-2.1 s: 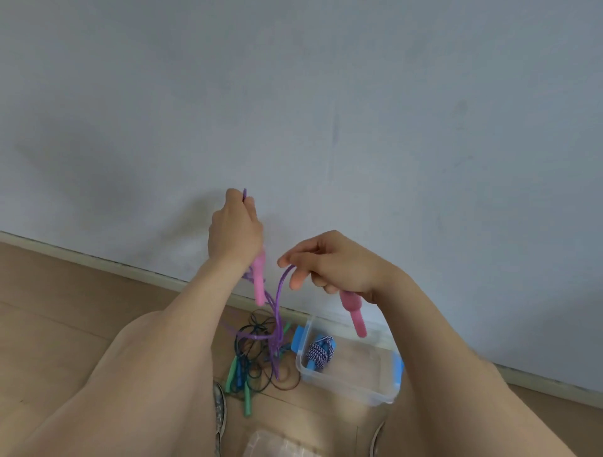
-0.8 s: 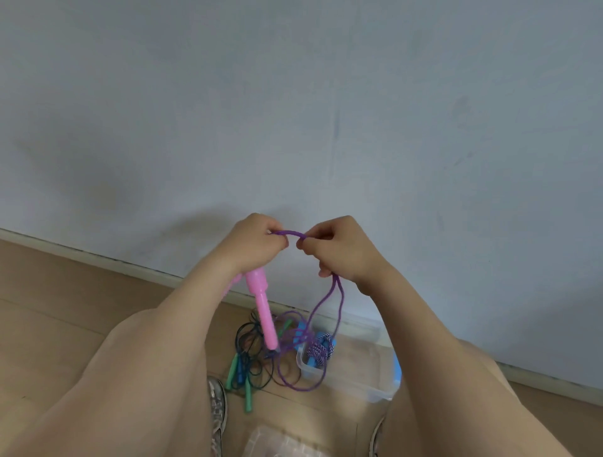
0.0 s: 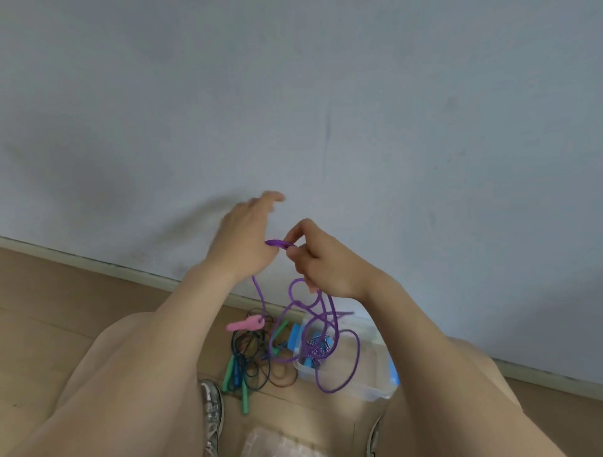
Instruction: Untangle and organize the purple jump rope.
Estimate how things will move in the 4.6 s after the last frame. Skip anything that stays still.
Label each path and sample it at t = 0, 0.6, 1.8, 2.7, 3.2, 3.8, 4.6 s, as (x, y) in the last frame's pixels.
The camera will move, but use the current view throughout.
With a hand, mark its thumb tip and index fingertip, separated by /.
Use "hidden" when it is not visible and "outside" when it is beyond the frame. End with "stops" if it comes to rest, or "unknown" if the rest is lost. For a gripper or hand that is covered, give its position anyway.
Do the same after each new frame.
purple jump rope with pink handles: (303, 309) (294, 265) (297, 279) (295, 279) (316, 293) (311, 263) (311, 253)
left hand: (275, 243)/(280, 209) (241, 223)/(265, 209) (283, 217)/(269, 223) (253, 230)/(253, 237) (288, 240)/(298, 218) (297, 216)/(286, 249) (225, 191)/(232, 221)
right hand: (295, 246)/(291, 247) (325, 287)/(323, 271) (321, 268)/(279, 265) (300, 279)/(321, 288) (308, 252)/(330, 264) (344, 226)/(337, 211) (372, 218)/(366, 233)

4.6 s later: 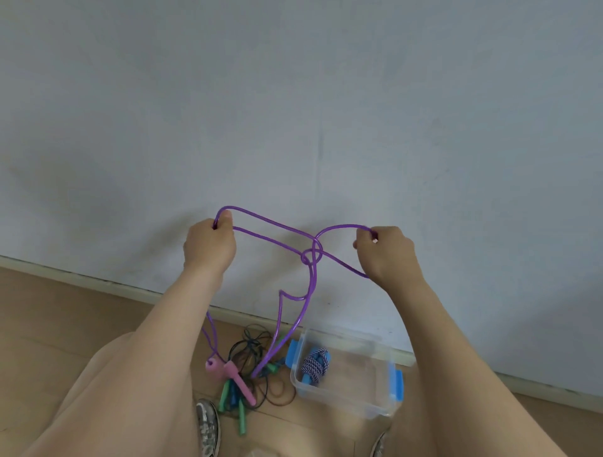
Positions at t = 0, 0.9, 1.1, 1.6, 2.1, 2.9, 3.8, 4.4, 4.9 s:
purple jump rope with pink handles: (306, 269) (303, 289) (278, 291) (281, 260) (284, 235) (273, 302) (288, 296) (283, 278) (288, 293)
left hand: (221, 209)/(228, 238) (273, 202)/(269, 217) (274, 208)/(272, 221) (264, 214)/(233, 223) (212, 225)/(212, 233) (219, 209)/(214, 224) (196, 210)/(199, 225) (251, 236)/(243, 233) (276, 272)/(270, 283)
right hand: (365, 234)/(360, 248) (330, 240)/(338, 245) (311, 267)/(326, 264) (300, 259)/(298, 260) (400, 227)/(389, 219) (388, 291)/(383, 284) (307, 271)/(299, 279) (339, 230)/(324, 242) (337, 223)/(321, 237)

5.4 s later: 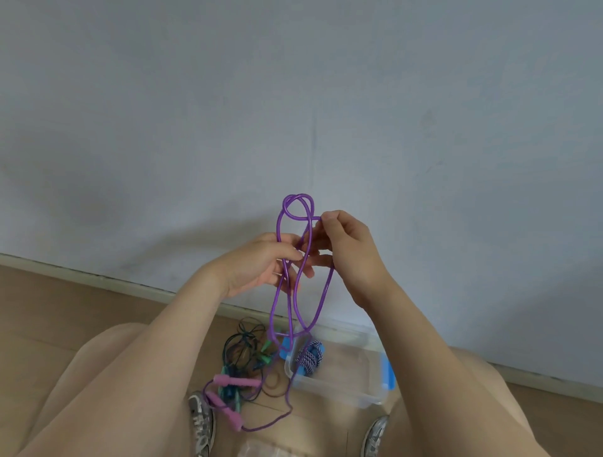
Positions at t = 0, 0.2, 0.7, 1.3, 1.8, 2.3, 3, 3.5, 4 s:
purple jump rope with pink handles: (289, 302) (295, 303) (296, 301) (330, 258) (303, 296) (330, 243) (322, 257) (308, 256) (278, 285)
left hand: (305, 258)/(316, 257) (304, 225)/(309, 244) (287, 216)/(274, 225) (233, 237)/(221, 245) (299, 239)/(292, 242) (190, 228)/(201, 220) (269, 228)/(266, 254) (259, 256)/(283, 242) (290, 228)/(293, 233)
right hand: (329, 217)/(314, 236) (328, 218)/(313, 229) (308, 253)/(293, 251) (364, 221)/(348, 225) (327, 227)/(318, 239) (405, 233)/(392, 242) (371, 211)/(358, 236) (354, 223)/(346, 249) (311, 266)/(306, 280)

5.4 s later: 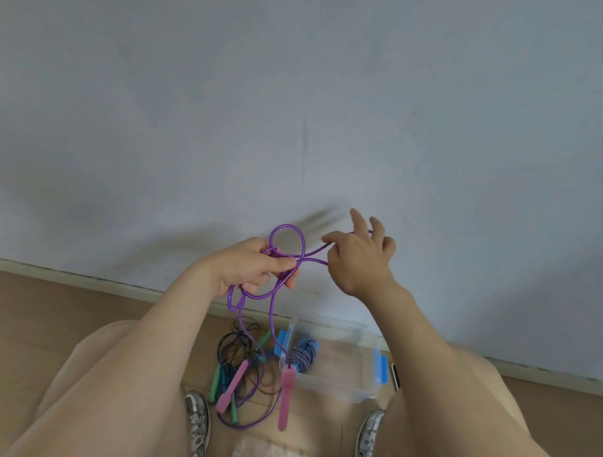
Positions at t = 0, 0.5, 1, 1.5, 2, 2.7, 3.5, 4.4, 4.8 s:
purple jump rope with pink handles: (278, 287) (274, 267) (283, 281) (293, 295) (280, 301) (276, 284) (278, 266) (292, 264) (311, 282)
left hand: (294, 262)/(294, 276) (278, 281)/(271, 287) (267, 315)/(259, 293) (297, 294)/(295, 280) (262, 264)/(257, 274) (271, 277)/(264, 261) (251, 240)/(268, 249) (261, 228)/(257, 235) (212, 227)/(228, 227)
right hand: (337, 250)/(324, 240) (390, 203)/(374, 206) (404, 198)/(390, 194) (367, 213)/(383, 193) (327, 291)/(333, 294) (336, 231)/(357, 247) (308, 265)/(312, 262) (336, 250)/(342, 261) (325, 292)/(333, 283)

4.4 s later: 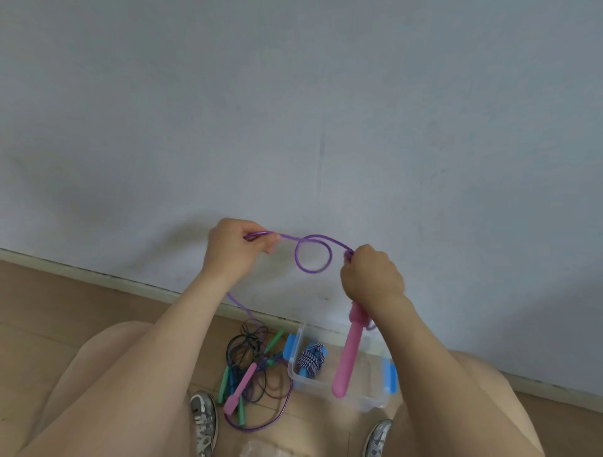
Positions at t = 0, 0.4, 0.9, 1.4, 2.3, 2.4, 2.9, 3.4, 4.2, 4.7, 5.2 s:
purple jump rope with pink handles: (306, 269) (324, 287) (271, 319) (286, 308) (273, 315) (286, 334) (318, 289) (321, 289) (293, 293) (304, 301) (296, 316)
left hand: (277, 232)/(273, 238) (229, 229)/(244, 230) (281, 224)/(280, 217) (305, 239)/(308, 251) (277, 221)/(289, 209) (277, 217)/(291, 223) (255, 288)/(252, 301) (291, 255)/(297, 259) (300, 261)/(304, 269) (280, 243)/(284, 250) (285, 238)/(300, 255)
right hand: (350, 256)/(356, 267) (338, 297)/(346, 289) (288, 293)/(280, 272) (326, 219)/(310, 233) (270, 299)/(259, 310) (279, 257)/(269, 282) (378, 213)/(362, 214) (370, 214)/(352, 210) (351, 219)/(332, 248) (335, 217)/(321, 242) (303, 245)/(283, 255)

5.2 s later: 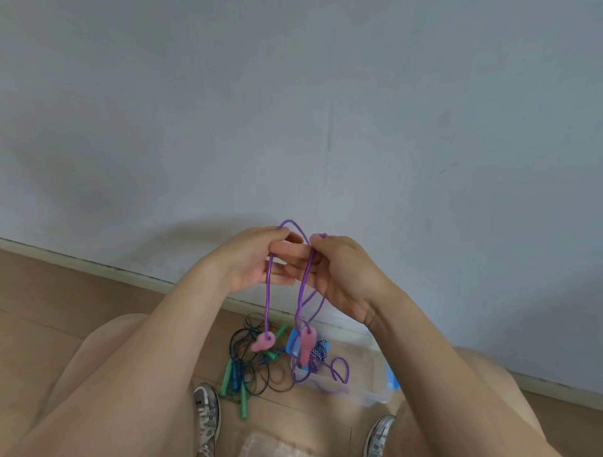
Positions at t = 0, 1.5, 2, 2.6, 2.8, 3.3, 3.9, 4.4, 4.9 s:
purple jump rope with pink handles: (301, 311) (298, 303) (304, 268) (327, 235) (319, 244) (325, 308) (311, 250) (332, 280) (298, 238)
left hand: (290, 232)/(306, 249) (306, 286)/(312, 288) (320, 262)/(320, 260) (315, 258)/(298, 257) (292, 258)/(284, 262) (294, 293)/(288, 293) (270, 250)/(281, 241) (302, 264)/(297, 275) (260, 245)/(270, 241)
right hand: (310, 239)/(289, 249) (322, 248)/(302, 242) (327, 224)/(320, 244) (349, 223)/(338, 242) (328, 272)/(325, 274) (310, 273)/(316, 264) (310, 273)/(304, 292) (332, 225)/(341, 241) (289, 278)/(306, 298)

